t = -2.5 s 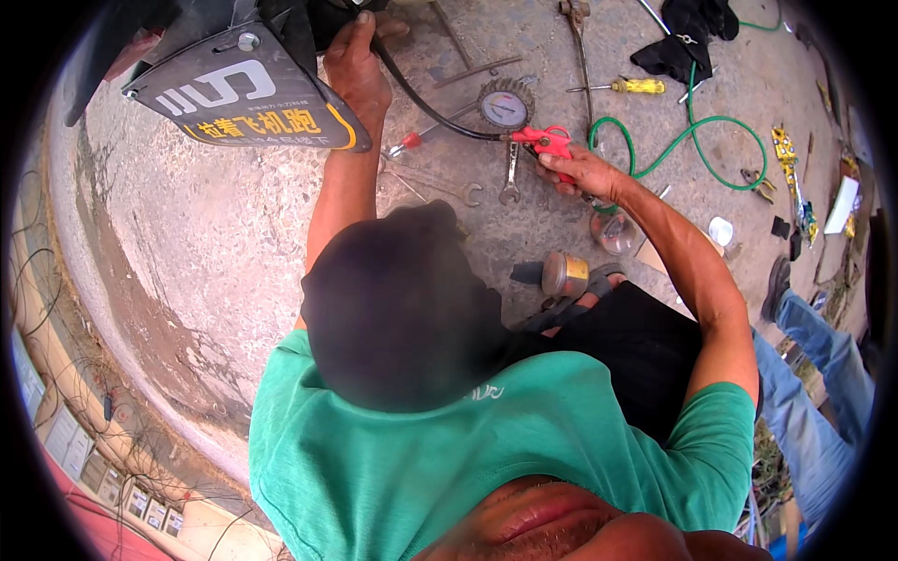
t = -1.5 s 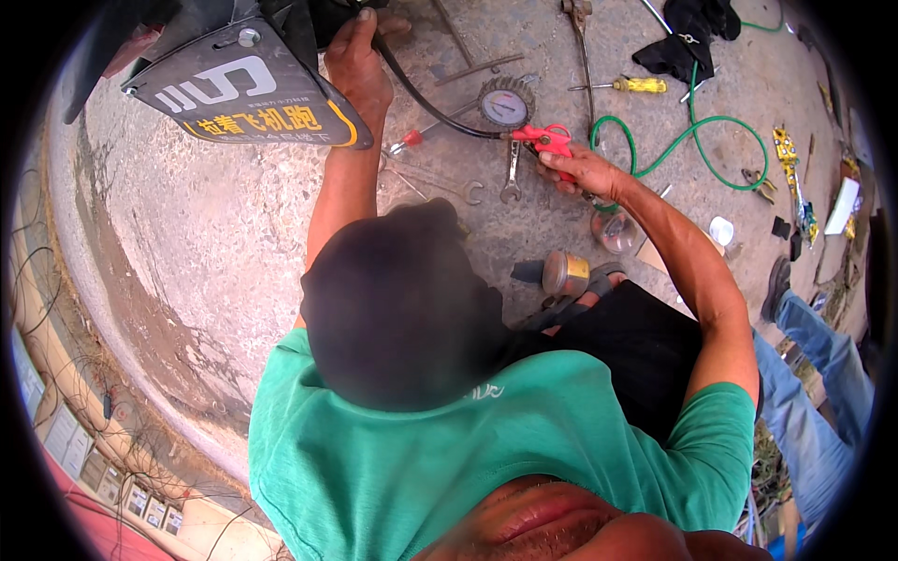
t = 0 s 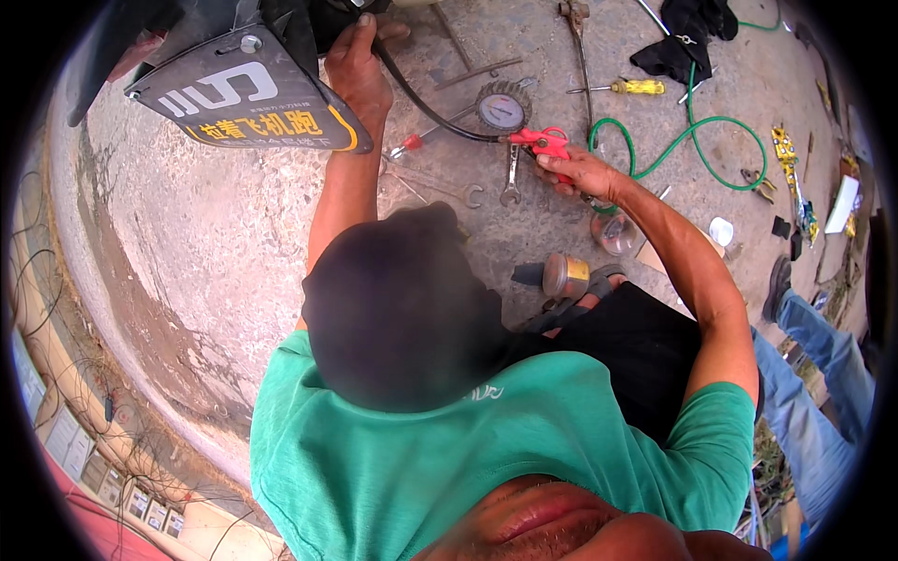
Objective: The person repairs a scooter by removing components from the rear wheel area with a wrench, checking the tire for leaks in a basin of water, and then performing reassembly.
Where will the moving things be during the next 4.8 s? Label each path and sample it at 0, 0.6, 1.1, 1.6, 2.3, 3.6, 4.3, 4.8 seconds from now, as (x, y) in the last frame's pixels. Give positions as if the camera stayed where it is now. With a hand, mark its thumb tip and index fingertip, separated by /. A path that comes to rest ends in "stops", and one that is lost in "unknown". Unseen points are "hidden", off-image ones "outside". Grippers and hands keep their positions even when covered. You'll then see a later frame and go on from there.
red tire inflator with gauge and hose: (526, 137) (526, 138) (527, 138) (526, 138) (524, 138) (526, 138) (533, 141) (542, 168)
left hand: (364, 20)/(385, 19) (366, 21)/(379, 18) (366, 21)/(378, 18) (367, 20)/(379, 18) (364, 20)/(385, 18) (367, 21)/(382, 19) (377, 3)/(384, 24) (415, 43)/(418, 66)
right hand: (539, 160)/(549, 175) (538, 160)/(545, 174) (538, 162)/(545, 174) (538, 161)/(547, 174) (537, 162)/(546, 175) (538, 163)/(547, 176) (543, 165)/(552, 177) (563, 191)/(559, 178)

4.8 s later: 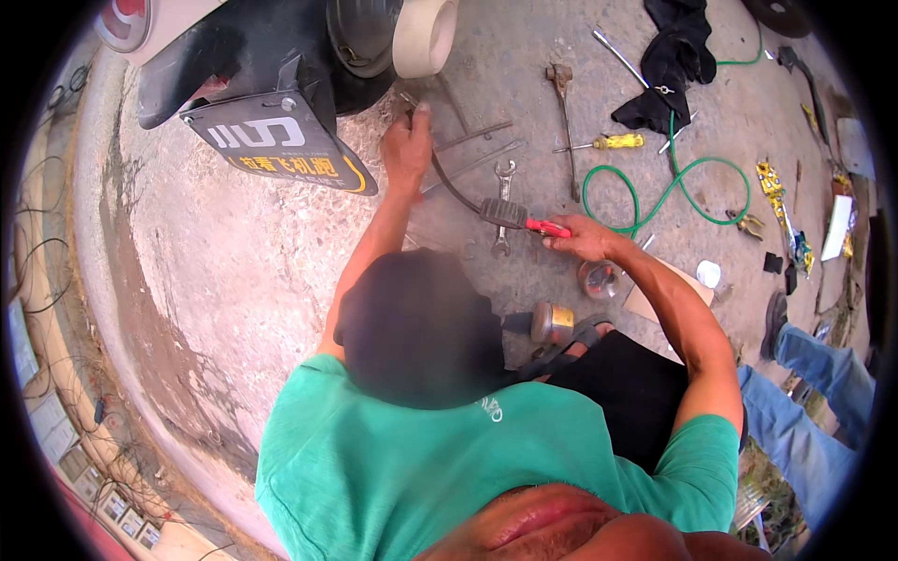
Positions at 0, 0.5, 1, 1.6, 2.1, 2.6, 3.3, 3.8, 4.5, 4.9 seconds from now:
red tire inflator with gauge and hose: (528, 222) (651, 177) (718, 162) (661, 179) stops
small black valve cap: hidden hidden hidden hidden hidden (496, 146) (462, 155) (534, 289) (506, 286) (513, 301)
left hand: (419, 108)/(422, 129) (464, 130)/(473, 136) (458, 153)/(464, 157) (430, 159)/(433, 161) (393, 170)/(397, 170) (392, 173)/(396, 175) (390, 180)/(393, 183) stops
right hand: (548, 243)/(546, 232) (663, 201)/(655, 195) (713, 186)/(712, 191) (674, 146)/(676, 129) (501, 138)/(494, 145) (500, 150)/(512, 143) (466, 150)/(445, 146) (554, 266)/(443, 297) (514, 263)/(422, 273) (526, 282)/(428, 282)

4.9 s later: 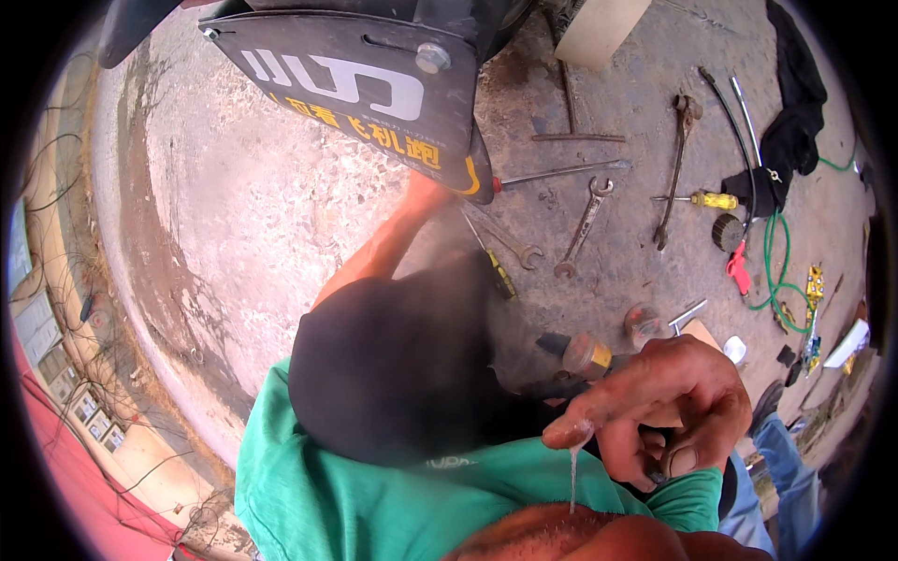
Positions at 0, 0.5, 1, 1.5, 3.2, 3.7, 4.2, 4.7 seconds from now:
small black valve cap: (657, 477) (584, 153) (519, 57) (518, 42) (517, 32) (510, 78) (499, 39) (493, 11)
right hand: (672, 459)/(558, 392) (597, 136)/(543, 116) (534, 53)/(526, 42) (532, 29)/(521, 20) (538, 27)/outside (539, 72)/(513, 53) (514, 37)/(515, 35) (501, 18)/(498, 17)

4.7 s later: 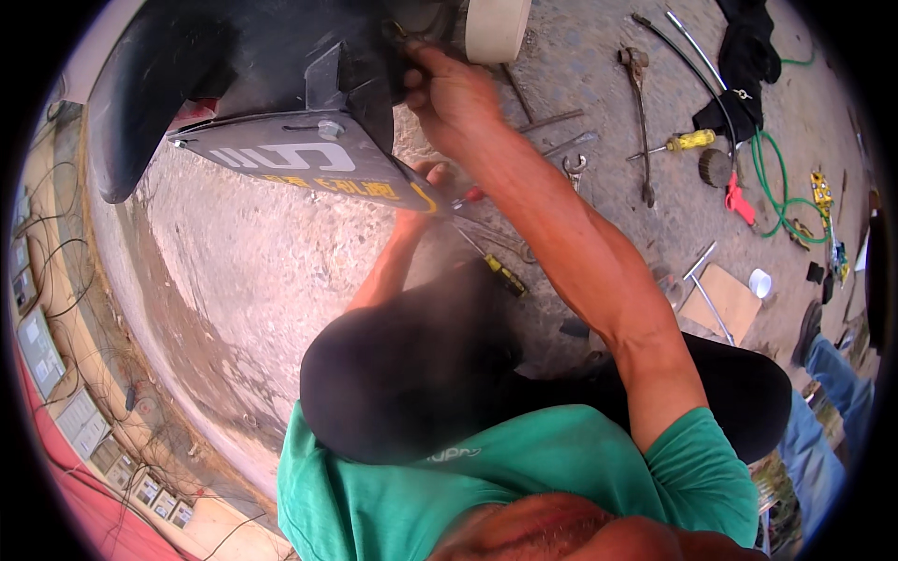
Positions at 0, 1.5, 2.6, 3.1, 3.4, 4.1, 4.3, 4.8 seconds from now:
left hand: (439, 166)/(445, 176) (442, 169)/(435, 167) (447, 171)/(436, 161) (447, 171)/(437, 160) (447, 173)/(437, 160) (445, 167)/(440, 169) stops
right hand: (411, 47)/(410, 46) (407, 28)/(395, 40) (400, 31)/(395, 37) (401, 32)/(394, 41) (399, 32)/(393, 41) (402, 33)/(399, 39) (399, 37)/(399, 38) (394, 62)/(398, 57)

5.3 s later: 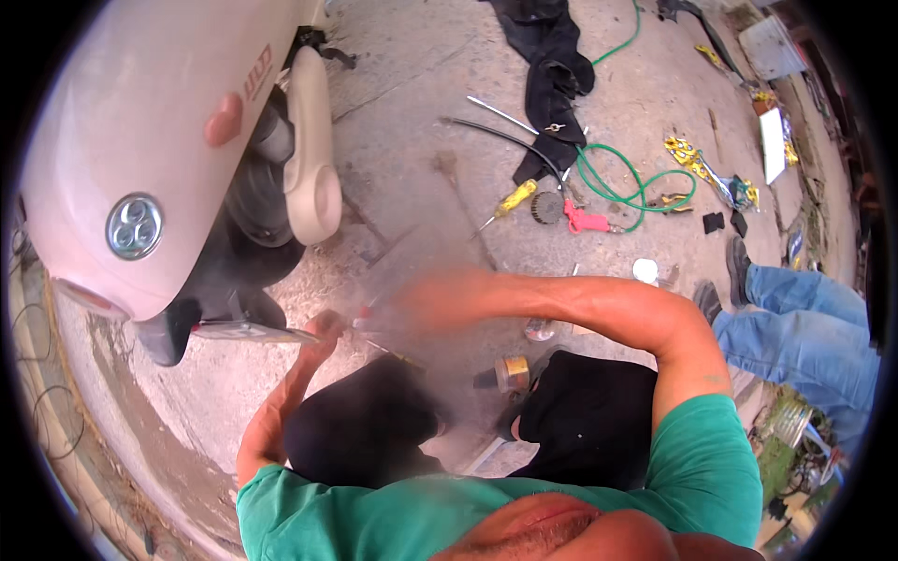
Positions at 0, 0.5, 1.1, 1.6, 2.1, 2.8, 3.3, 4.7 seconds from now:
pink and beige scooter: (175, 140) (175, 140) (175, 140) (175, 140) (175, 140) (216, 11) (223, 9) (249, 12)
left hand: (342, 319)/(341, 323) (302, 495)/(305, 494) (219, 503)/(230, 501) (153, 442)/(163, 444) unknown
right hand: (426, 325)/(410, 301) outside/(376, 513) unknown

